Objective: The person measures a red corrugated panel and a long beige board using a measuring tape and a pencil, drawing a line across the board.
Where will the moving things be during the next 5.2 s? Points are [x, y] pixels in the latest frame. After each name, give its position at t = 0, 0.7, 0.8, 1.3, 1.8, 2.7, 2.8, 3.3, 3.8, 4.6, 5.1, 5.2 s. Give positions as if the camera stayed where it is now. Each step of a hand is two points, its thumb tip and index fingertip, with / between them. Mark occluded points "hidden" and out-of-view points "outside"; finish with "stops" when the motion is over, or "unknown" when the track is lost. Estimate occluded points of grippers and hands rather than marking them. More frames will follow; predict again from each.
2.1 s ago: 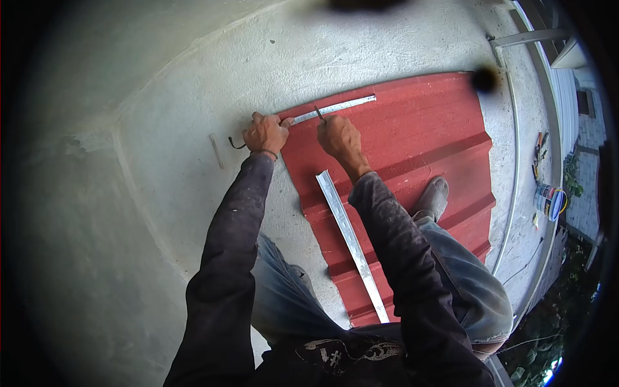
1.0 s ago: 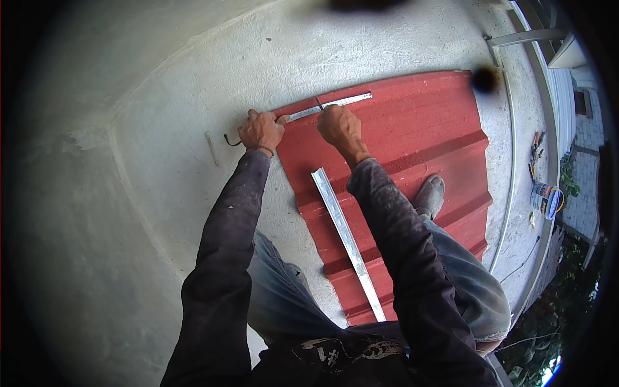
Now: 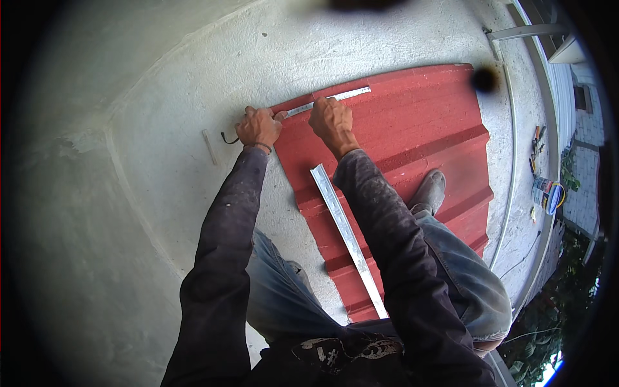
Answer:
measuring tape: [290, 112] [280, 122] [283, 118] [280, 132] [285, 123] [397, 281] [394, 301] [388, 315] stops
dark pencil: [315, 103] [459, 80] [496, 128] [477, 288] [445, 353] [401, 301] [399, 301] [429, 301] [421, 302] [421, 301] [417, 302] [415, 302]
left hand: [285, 112]/[270, 112] [274, 120]/[262, 128] [282, 120]/[269, 130] [286, 131]/[272, 138] [290, 122]/[275, 131] [402, 282]/[386, 293] [399, 301]/[387, 311] [390, 314]/[382, 317] stops
right hand: [315, 105]/[320, 110] [470, 90]/[470, 102] [506, 142]/[503, 151] [385, 379]/[379, 382] [444, 354]/[436, 360] [402, 305]/[399, 309] [400, 305]/[397, 308] [429, 306]/[427, 303] [421, 308]/[420, 305] [422, 306]/[421, 303] [418, 307]/[417, 304] [416, 307]/[416, 305]

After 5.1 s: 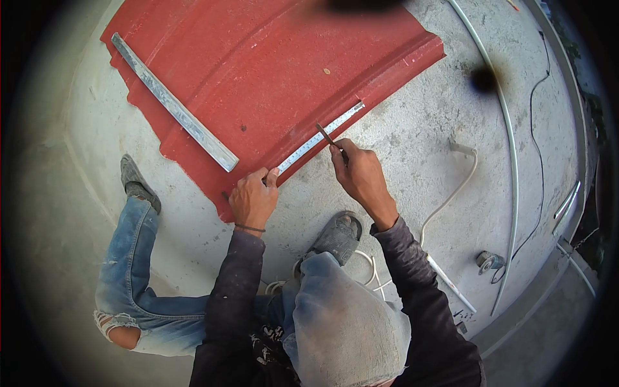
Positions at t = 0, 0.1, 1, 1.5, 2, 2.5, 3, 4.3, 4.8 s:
measuring tape: [277, 172] [275, 173] [279, 175] [281, 176] [277, 199] [235, 210] stops
dark pencil: [328, 137] [325, 139] [312, 148] [313, 151] [348, 143] [322, 166] [306, 169] [286, 175] [262, 190]
right hand: [335, 148]/[337, 145] [334, 151]/[337, 148] [320, 156]/[325, 157] [321, 165]/[322, 163] [355, 157]/[357, 155] [331, 176]/[334, 174] [316, 180]/[318, 177] [295, 183]/[301, 183] [269, 197]/[276, 196]

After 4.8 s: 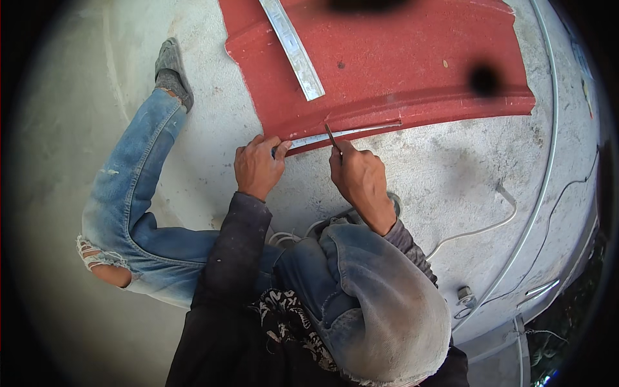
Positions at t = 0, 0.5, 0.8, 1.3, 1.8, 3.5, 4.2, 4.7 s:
measuring tape: [286, 146] [289, 147] [290, 147] [290, 146] [297, 165] [309, 182] [412, 163] [447, 229]
dark pencil: [333, 138] [328, 141] [336, 138] [334, 138] [334, 140] [381, 149] [428, 151] [456, 220]
silver metal angle strip: [286, 35] [286, 35] [286, 35] [286, 35] [286, 35] [286, 35] [286, 35] outside
left hand: [288, 140]/[276, 146] [290, 142]/[279, 148] [290, 141]/[279, 147] [289, 141]/[278, 146] [299, 161]/[290, 163] [324, 177]/[313, 173] [416, 137]/[411, 135] [295, 34]/[267, 36]
right hand: [338, 149]/[343, 151] [333, 151]/[337, 151] [340, 147]/[346, 151] [338, 147]/[344, 149] [339, 158]/[341, 156] [395, 160]/[400, 165] [419, 155]/[401, 155] [441, 224]/[454, 230]

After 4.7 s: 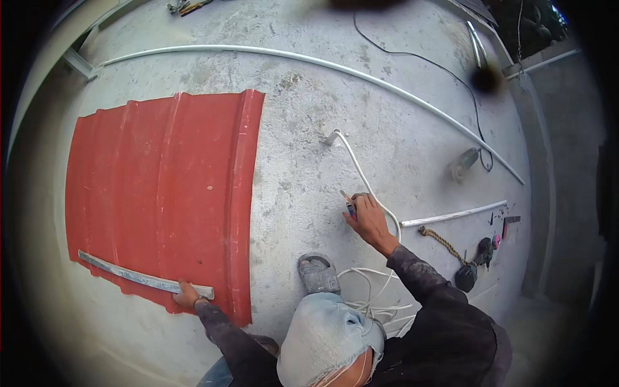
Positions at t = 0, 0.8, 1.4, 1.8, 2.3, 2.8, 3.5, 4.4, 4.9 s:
dark pencil: [346, 197] [368, 155] [421, 148] [441, 321] [405, 370] hidden hidden hidden hidden
silver metal angle strip: [140, 278] [320, 79] [386, 91] [384, 86] stops
long beige board: hidden [475, 317] [475, 317] [475, 317] [443, 334] [431, 333] [446, 333] [526, 205] [318, 106]
left hand: [179, 272]/[176, 286] [315, 145]/[314, 136] [243, 171]/[245, 171] [235, 168]/[227, 180] [249, 163]/[244, 173] [267, 153]/[263, 160] [222, 146]/[215, 147] [265, 175]/[243, 157] [255, 206]/[228, 196]
right hand: [346, 214]/[355, 202] [354, 158]/[358, 171] [418, 154]/[412, 160] [438, 318]/[428, 323] [405, 351]/[392, 365] [419, 357]/[405, 357] [429, 342]/[423, 351] [490, 302]/[485, 302] [448, 208]/[447, 220]

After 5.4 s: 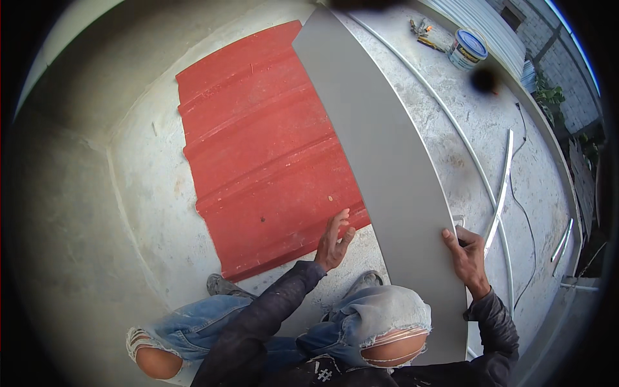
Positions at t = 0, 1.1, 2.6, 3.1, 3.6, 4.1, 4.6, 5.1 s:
dark pencil: hidden [353, 87] [409, 245] stops
long beige board: [397, 184] [322, 146] [326, 161] [325, 147] [320, 142] [321, 141] [319, 141] [314, 143]
left hand: [356, 232]/[350, 210] [285, 92]/[283, 108] [274, 95]/[268, 105] [281, 98]/[275, 107] [275, 100]/[273, 108] [276, 99]/[274, 106] [273, 99]/[272, 106] [275, 102]/[268, 109]
right hand: [447, 228]/[449, 245] [353, 92]/[358, 98] [392, 237]/[389, 245] [394, 240]/[392, 248] stops

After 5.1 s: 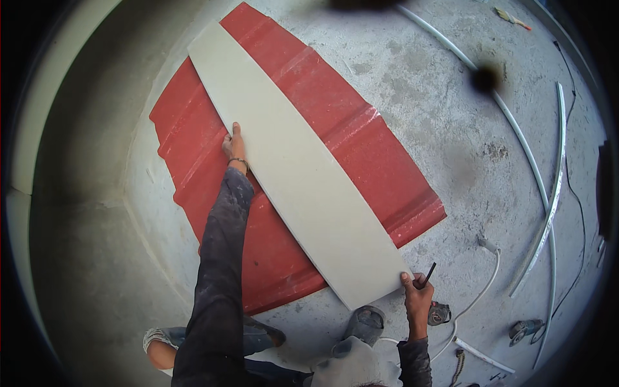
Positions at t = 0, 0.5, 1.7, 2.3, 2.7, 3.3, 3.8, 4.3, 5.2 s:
dark pencil: [428, 275] [444, 259] [293, 79] [252, 50] [253, 50] [254, 51] [255, 52] hidden hidden
long beige board: [290, 166] [292, 162] [264, 131] stops
left hand: [240, 122]/[239, 129] [329, 154]/[309, 136] [332, 155]/[315, 135] [336, 163]/[319, 140] [335, 166]/[319, 143] [336, 159]/[317, 138] [332, 168]/[318, 146] [333, 171]/[319, 148] [339, 172]/[315, 144]
right hand: [404, 271]/[406, 277] [429, 264]/[437, 258] [300, 86]/[301, 76] [257, 52]/[260, 54] [257, 57]/[260, 59] [266, 67]/[269, 71] [265, 58]/[265, 58] [263, 68]/[267, 70] [321, 144]/[316, 119]

